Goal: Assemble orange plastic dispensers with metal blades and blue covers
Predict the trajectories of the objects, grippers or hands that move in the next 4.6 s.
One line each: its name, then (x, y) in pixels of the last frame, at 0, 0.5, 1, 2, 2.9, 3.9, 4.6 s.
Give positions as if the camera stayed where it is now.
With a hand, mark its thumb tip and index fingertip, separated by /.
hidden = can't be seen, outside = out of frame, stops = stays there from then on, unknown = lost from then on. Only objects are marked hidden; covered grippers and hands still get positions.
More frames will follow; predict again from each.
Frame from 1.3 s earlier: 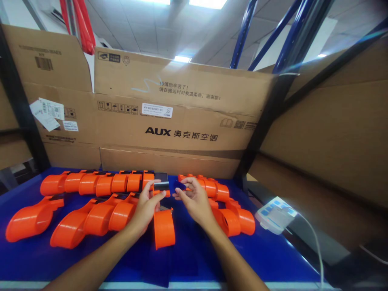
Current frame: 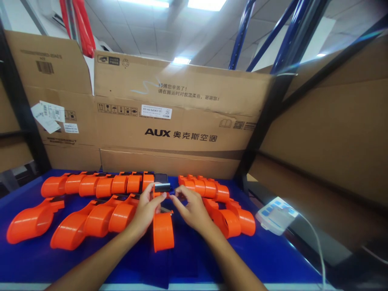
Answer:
orange tape dispenser: (162, 226) (163, 226) (160, 232) (161, 234) (157, 219) stops
small blue cover: (172, 194) (170, 194) (171, 195) (168, 196) (154, 184) stops
left hand: (167, 192)/(162, 186) (168, 193)/(164, 187) (169, 196)/(168, 181) (172, 197)/(173, 188) (152, 180)/(162, 177) stops
right hand: (171, 195)/(175, 199) (171, 197)/(175, 201) (180, 187)/(175, 181) (172, 190)/(178, 192) (162, 244)/(160, 219) (170, 212)/(174, 216) (178, 186)/(179, 194)

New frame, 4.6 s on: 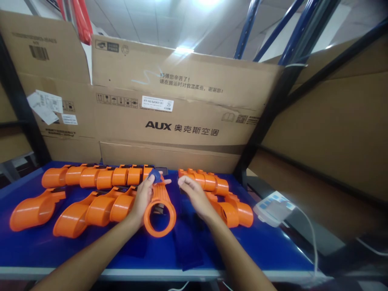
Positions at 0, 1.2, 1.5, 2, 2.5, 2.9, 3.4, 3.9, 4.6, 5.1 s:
orange tape dispenser: (160, 210) (178, 201) (178, 201) (181, 201) (173, 191) (162, 179) (158, 178) (174, 208) (166, 194) (182, 177)
blue plastic strip: (179, 196) (176, 180) (176, 180) (176, 180) (176, 185) (173, 189) (172, 189) (170, 181) (159, 176) hidden
left hand: (155, 174)/(163, 172) (161, 180)/(159, 170) (162, 180)/(158, 170) (161, 181)/(157, 169) (162, 183)/(157, 166) (163, 180)/(155, 167) (162, 180)/(156, 169) (160, 180)/(162, 173) (148, 170)/(152, 174) (142, 170)/(153, 171)
right hand: (179, 178)/(180, 186) (179, 182)/(178, 175) (178, 183)/(177, 176) (176, 184)/(176, 176) (172, 193)/(175, 174) (170, 195)/(172, 174) (170, 196)/(171, 174) (180, 181)/(171, 192) (168, 207)/(164, 183) (178, 187)/(181, 166)

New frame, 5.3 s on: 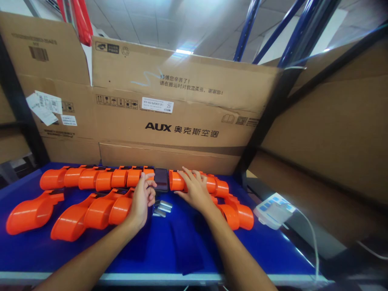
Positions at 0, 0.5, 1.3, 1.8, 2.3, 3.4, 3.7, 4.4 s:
orange tape dispenser: (185, 178) (185, 181) (189, 170) (158, 190) (151, 197) (157, 208) stops
metal blade: hidden hidden hidden hidden (166, 205) (178, 175) stops
left hand: (145, 171)/(154, 174) (148, 172)/(155, 176) (155, 178)/(156, 178) (154, 175)/(157, 172) (148, 174)/(157, 185) (159, 178)/(161, 187) (157, 179)/(161, 190) (160, 179)/(161, 188)
right hand: (177, 191)/(178, 170) (192, 196)/(187, 171) (194, 182)/(194, 164) (168, 203)/(163, 181) (173, 203)/(172, 203) (185, 177)/(185, 177) stops

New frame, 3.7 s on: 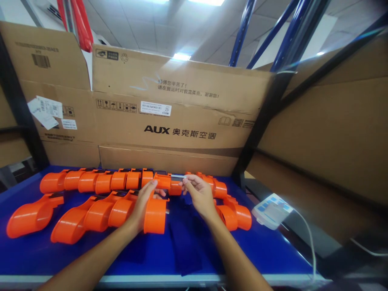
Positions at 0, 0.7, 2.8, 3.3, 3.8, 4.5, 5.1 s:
orange tape dispenser: (156, 209) (157, 210) hidden hidden (150, 204) (151, 206) (155, 209)
metal blade: (177, 176) (178, 176) hidden hidden (152, 169) (155, 170) (159, 171)
right hand: (184, 178)/(183, 178) (184, 178)/(184, 179) (164, 211)/(155, 212) (169, 207)/(163, 208) (187, 198)/(183, 200) (183, 202)/(183, 200) (175, 198)/(177, 198)

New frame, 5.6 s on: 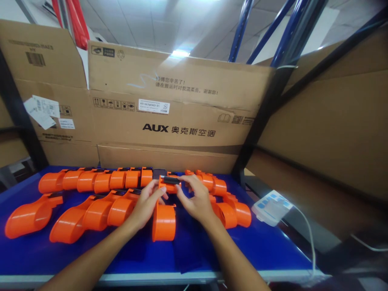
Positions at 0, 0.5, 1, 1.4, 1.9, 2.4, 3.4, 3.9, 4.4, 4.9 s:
metal blade: (170, 177) (170, 179) (163, 178) (164, 178) (164, 179) (162, 178) stops
black plastic clip: (170, 181) (170, 183) (163, 182) (164, 182) (164, 183) (162, 183) stops
small blue cover: hidden hidden hidden hidden hidden (180, 192) (173, 185) (171, 189) stops
right hand: (179, 185)/(177, 180) (175, 186)/(174, 181) (188, 187)/(187, 189) (182, 204)/(185, 200) (184, 205)/(184, 200) (182, 194)/(180, 193) (172, 186)/(175, 187) (172, 189)/(171, 192) (171, 192)/(171, 195) (173, 190)/(173, 191)

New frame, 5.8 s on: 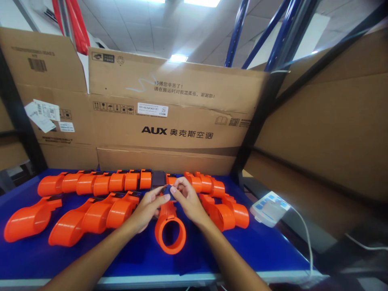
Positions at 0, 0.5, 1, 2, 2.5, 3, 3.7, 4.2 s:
orange tape dispenser: (170, 227) (157, 223) (155, 221) (157, 220) (165, 229) (156, 225) (172, 205) (174, 205)
small blue cover: (170, 192) (161, 188) (157, 186) (156, 185) (165, 194) (155, 189) (155, 183) (157, 185)
blue plastic strip: hidden hidden hidden (178, 203) (180, 194) (172, 192) (174, 183) (172, 184)
left hand: (171, 195)/(173, 187) (161, 186)/(167, 183) (156, 179)/(164, 181) (154, 180)/(164, 180) (166, 191)/(169, 185) (155, 184)/(164, 182) (157, 183)/(156, 176) (158, 184)/(157, 177)
right hand: (171, 187)/(175, 187) (177, 180)/(172, 187) (183, 214)/(180, 211) (186, 192)/(184, 192) (183, 182)/(185, 181) (176, 185)/(177, 192) (177, 186)/(177, 181) (175, 187)/(175, 182)

